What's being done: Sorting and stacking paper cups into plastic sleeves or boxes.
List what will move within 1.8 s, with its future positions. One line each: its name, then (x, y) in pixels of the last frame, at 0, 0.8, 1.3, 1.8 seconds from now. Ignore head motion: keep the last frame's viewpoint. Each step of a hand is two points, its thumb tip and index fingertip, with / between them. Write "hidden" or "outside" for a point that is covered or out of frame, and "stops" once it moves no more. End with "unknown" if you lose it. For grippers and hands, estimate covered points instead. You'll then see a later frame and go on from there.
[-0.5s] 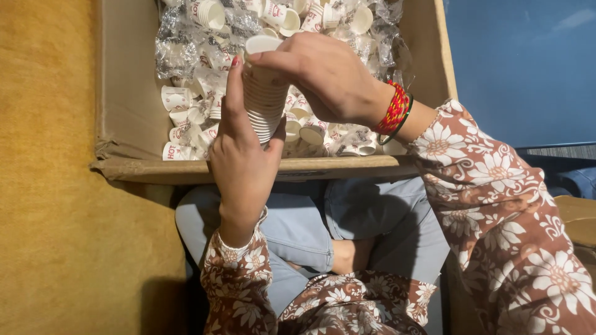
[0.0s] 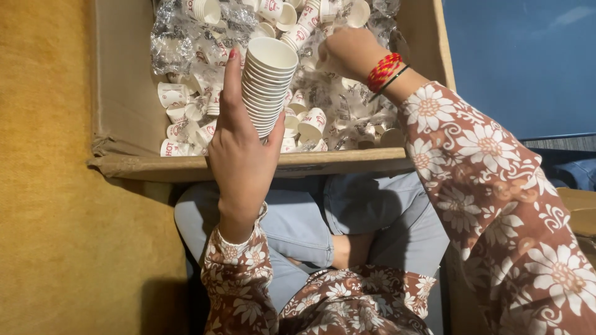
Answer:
white paper cup with red print: (313, 124) (313, 124) (305, 79) (295, 19)
right hand: (330, 57)/(328, 54) (296, 32)/(289, 18) (294, 121)/(284, 116) (329, 7)/(320, 6)

